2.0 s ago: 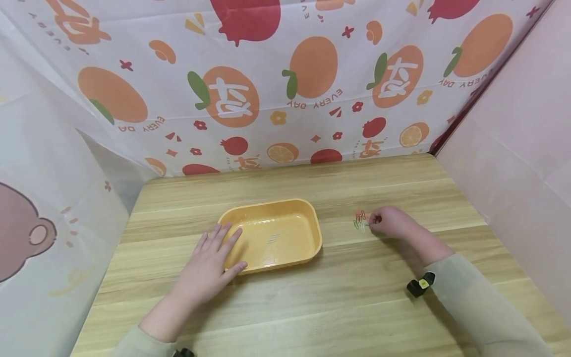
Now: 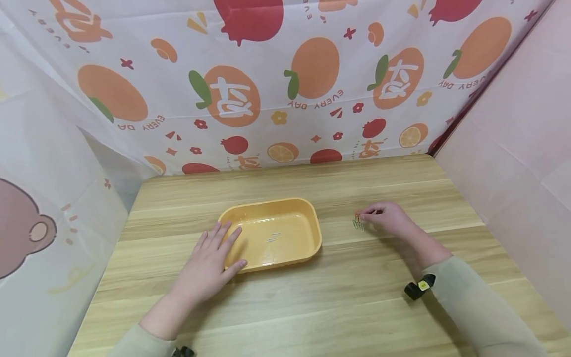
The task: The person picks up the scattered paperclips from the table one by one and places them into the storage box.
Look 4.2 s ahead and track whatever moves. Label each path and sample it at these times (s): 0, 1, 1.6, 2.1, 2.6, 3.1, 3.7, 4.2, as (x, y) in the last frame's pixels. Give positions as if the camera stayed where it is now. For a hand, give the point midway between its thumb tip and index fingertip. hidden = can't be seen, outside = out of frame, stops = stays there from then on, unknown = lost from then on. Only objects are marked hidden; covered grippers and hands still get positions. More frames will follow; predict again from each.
green paperclip: (360, 219) (326, 207) (305, 212) (285, 221) (271, 233) (274, 250) stops
right hand: (345, 217) (312, 208) (290, 213) (270, 224) (256, 236) (260, 251) (259, 248) (256, 241)

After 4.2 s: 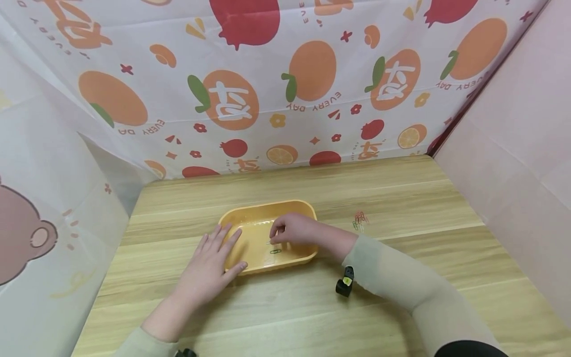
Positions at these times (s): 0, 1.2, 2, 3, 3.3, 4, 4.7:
right hand: (256, 243) (309, 212) (350, 213) (352, 220) (352, 221) stops

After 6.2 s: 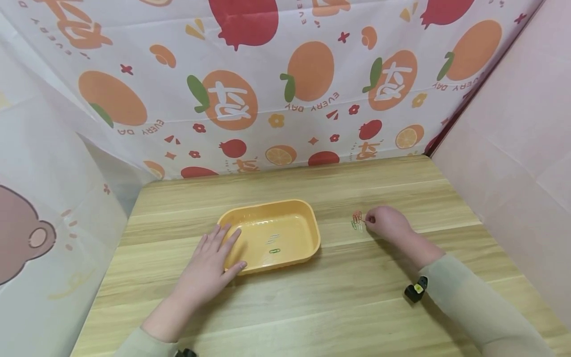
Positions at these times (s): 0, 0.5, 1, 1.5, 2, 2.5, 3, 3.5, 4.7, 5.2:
red paperclip: (365, 220) (365, 220) (364, 214) (356, 210) (340, 207) (314, 207) (298, 211) (289, 213) (267, 225) (274, 232)
right hand: (352, 225) (352, 222) (351, 215) (342, 213) (325, 208) (300, 208) (284, 214) (274, 215) (253, 229) (259, 233)

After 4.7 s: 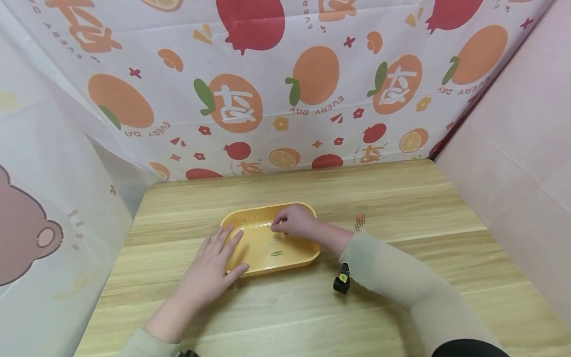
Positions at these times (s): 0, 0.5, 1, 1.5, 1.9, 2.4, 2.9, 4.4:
right hand: (257, 231) (263, 235) (262, 237) (261, 231) (266, 216) (305, 205) (350, 208) (350, 231)

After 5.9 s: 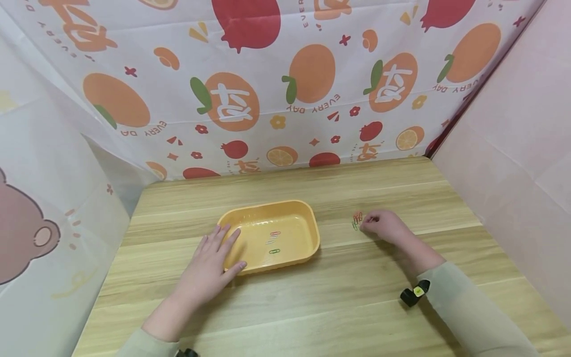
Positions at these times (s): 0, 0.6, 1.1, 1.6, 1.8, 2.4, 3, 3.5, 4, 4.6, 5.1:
pale pink paperclip: (360, 228) (358, 218) (350, 213) (330, 210) (316, 211) (283, 220) (271, 237) (274, 245) stops
right hand: (347, 227) (346, 218) (336, 214) (314, 211) (302, 212) (269, 222) (258, 239) (262, 246) (260, 239) (275, 209) (303, 205)

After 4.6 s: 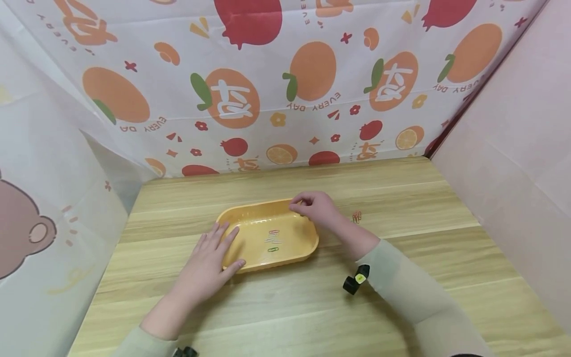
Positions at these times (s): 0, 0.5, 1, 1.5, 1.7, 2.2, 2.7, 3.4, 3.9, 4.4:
right hand: (274, 207) (302, 203) (334, 210) (346, 213) (346, 213) (343, 211) (340, 213) (342, 213) stops

